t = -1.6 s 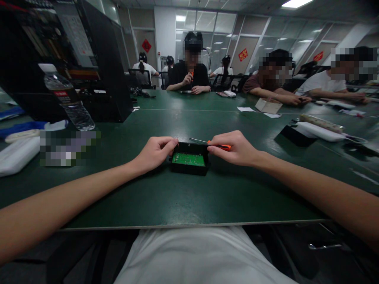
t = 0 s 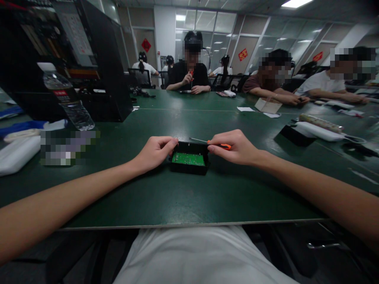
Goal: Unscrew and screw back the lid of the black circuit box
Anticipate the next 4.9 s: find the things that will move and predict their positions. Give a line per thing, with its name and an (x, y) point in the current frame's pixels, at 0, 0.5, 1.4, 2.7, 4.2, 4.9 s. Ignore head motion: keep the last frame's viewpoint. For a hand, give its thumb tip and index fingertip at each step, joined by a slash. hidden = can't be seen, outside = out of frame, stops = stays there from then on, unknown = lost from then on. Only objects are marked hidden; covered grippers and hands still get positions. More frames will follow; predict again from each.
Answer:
black circuit box: (189, 163) (189, 163) (189, 163) (189, 163) (189, 163) (293, 139)
flat black box lid: (191, 148) (192, 148) (191, 148) (192, 147) (182, 135) (183, 136)
left hand: (179, 141)/(172, 155) (179, 141)/(172, 155) (179, 141)/(172, 155) (179, 141)/(173, 155) (172, 131)/(169, 142) (173, 137)/(175, 133)
right hand: (209, 149)/(209, 153) (209, 149)/(209, 153) (209, 149)/(209, 153) (209, 149)/(210, 153) (197, 175)/(190, 152) (292, 148)/(295, 135)

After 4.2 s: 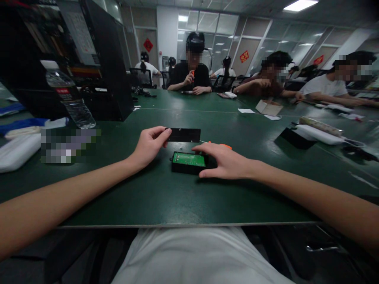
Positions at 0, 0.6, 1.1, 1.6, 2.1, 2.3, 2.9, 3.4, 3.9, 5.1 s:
black circuit box: (189, 163) (293, 141) (332, 164) (339, 162) stops
flat black box lid: (184, 135) (184, 136) (195, 153) (190, 155) (353, 154) (347, 154) (340, 155) (338, 154) (345, 150) (345, 150)
black circuit box: (296, 139) (296, 139) (296, 139) (296, 139) (296, 139) (296, 139) (296, 139) (296, 139) (296, 139) (231, 119)
left hand: (173, 131)/(170, 142) (174, 137)/(176, 133) (183, 151)/(185, 147) (184, 156)/(189, 152) (186, 158)/(193, 152) (186, 157)/(192, 153) (186, 158)/(193, 156) (186, 159)/(193, 158) (187, 158)/(192, 159) (185, 159)/(191, 162)
right hand: (197, 176)/(191, 152) (292, 150)/(295, 138) (320, 152)/(330, 148) (197, 162)/(203, 162) (352, 156)/(359, 156) (345, 157)/(352, 157) (337, 155)/(342, 158) (337, 152)/(331, 153) (322, 135)/(324, 148) (228, 120)/(231, 117)

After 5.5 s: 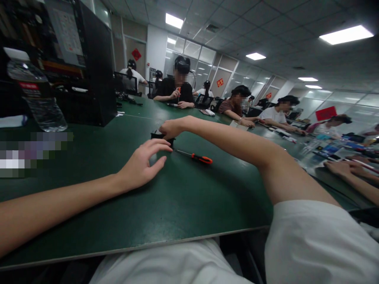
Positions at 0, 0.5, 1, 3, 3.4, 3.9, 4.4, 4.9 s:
orange and black screwdriver: (198, 158) (198, 158) (198, 158) (209, 153) (203, 123) (199, 121) (190, 124) (190, 123)
black circuit box: (162, 139) (162, 158) (174, 171) (176, 173) (176, 166) (180, 156) stops
left hand: (166, 157)/(172, 152) (166, 157)/(168, 148) (175, 171)/(180, 161) (177, 174)/(181, 164) (179, 167)/(179, 159) (184, 154)/(182, 149) stops
right hand: (164, 141)/(165, 137) (203, 167)/(203, 160) (216, 180)/(223, 181) (209, 158)/(208, 153) (201, 123)/(200, 120) (195, 118)/(201, 116) (185, 124)/(192, 121) (185, 122)/(191, 120)

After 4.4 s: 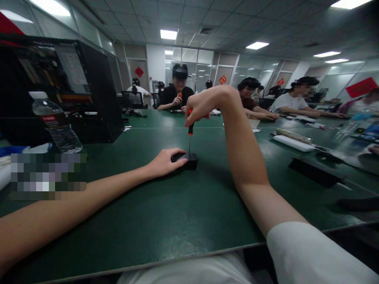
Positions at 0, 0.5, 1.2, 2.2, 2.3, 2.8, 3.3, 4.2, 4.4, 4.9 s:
orange and black screwdriver: (191, 128) (191, 127) (193, 126) (191, 127) (193, 128) (187, 127) (183, 132) stops
left hand: (188, 160)/(188, 154) (188, 160)/(188, 154) (189, 163)/(188, 154) (189, 164)/(188, 154) (188, 163)/(188, 154) (189, 163)/(188, 154) (189, 163)/(188, 155) (186, 154)/(190, 154) stops
right hand: (184, 129)/(192, 124) (185, 127)/(191, 124) (188, 126)/(193, 124) (189, 132)/(182, 128) (187, 130)/(185, 128) (185, 126)/(181, 127) (180, 132)/(175, 131) (174, 131)/(172, 130) stops

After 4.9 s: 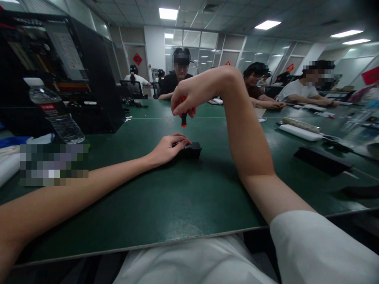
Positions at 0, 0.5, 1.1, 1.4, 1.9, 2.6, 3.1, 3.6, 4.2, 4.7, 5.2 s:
orange and black screwdriver: (184, 119) (187, 119) (187, 119) (187, 119) (187, 119) (182, 120) (176, 125) (179, 127) (215, 139) (222, 142) (222, 141)
left hand: (189, 141)/(192, 146) (188, 141)/(190, 147) (188, 143)/(190, 147) (188, 143)/(190, 148) (188, 143)/(190, 148) (189, 151)/(189, 144) (193, 155)/(189, 147) (194, 154)/(192, 148) (194, 160)/(191, 150) stops
right hand: (175, 117)/(175, 117) (179, 108)/(186, 113) (183, 113)/(185, 114) (180, 110)/(185, 110) (176, 109)/(183, 112) (184, 117)/(180, 118) (171, 124)/(168, 126) (162, 115)/(165, 118) (211, 133)/(223, 138) (219, 135)/(234, 140) (219, 136)/(234, 140)

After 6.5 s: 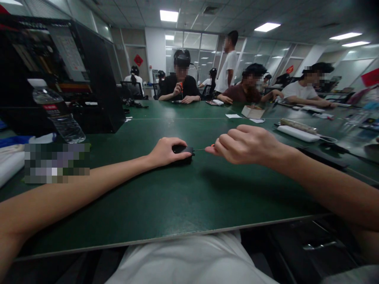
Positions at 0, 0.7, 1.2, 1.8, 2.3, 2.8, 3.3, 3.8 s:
orange and black screwdriver: (211, 148) (214, 141) (205, 141) (212, 148) (204, 150) (201, 148) (200, 150) (198, 148)
left hand: (191, 154)/(188, 148) (190, 155)/(187, 148) (191, 156)/(188, 148) (192, 155)/(189, 148) (191, 152)/(190, 146) (193, 159)/(193, 148) (189, 158)/(189, 144) (178, 155)/(176, 147)
right hand: (210, 150)/(229, 148) (207, 134)/(220, 144) (199, 138)/(215, 134) (206, 142)/(215, 152) (203, 155)/(200, 151) (202, 152)/(197, 147) stops

